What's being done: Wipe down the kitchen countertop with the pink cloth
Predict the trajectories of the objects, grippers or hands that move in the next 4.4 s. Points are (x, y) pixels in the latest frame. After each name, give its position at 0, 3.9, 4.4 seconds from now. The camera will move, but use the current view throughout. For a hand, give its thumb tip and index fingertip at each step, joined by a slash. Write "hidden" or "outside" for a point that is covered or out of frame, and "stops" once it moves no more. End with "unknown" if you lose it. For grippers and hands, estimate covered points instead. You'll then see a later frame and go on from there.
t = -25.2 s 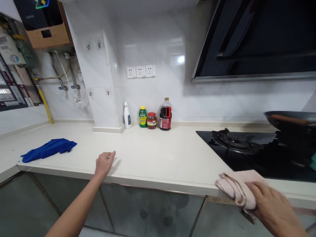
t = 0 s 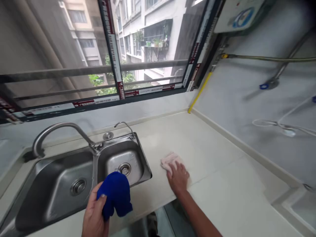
pink cloth: (172, 163) (101, 188) hidden
blue cloth: (115, 194) (127, 173) (127, 152)
left hand: (106, 191)/(104, 184) (101, 182)/(104, 188) unknown
right hand: (170, 174)/(169, 167) (126, 161)/(126, 167) (131, 136)/(125, 139)

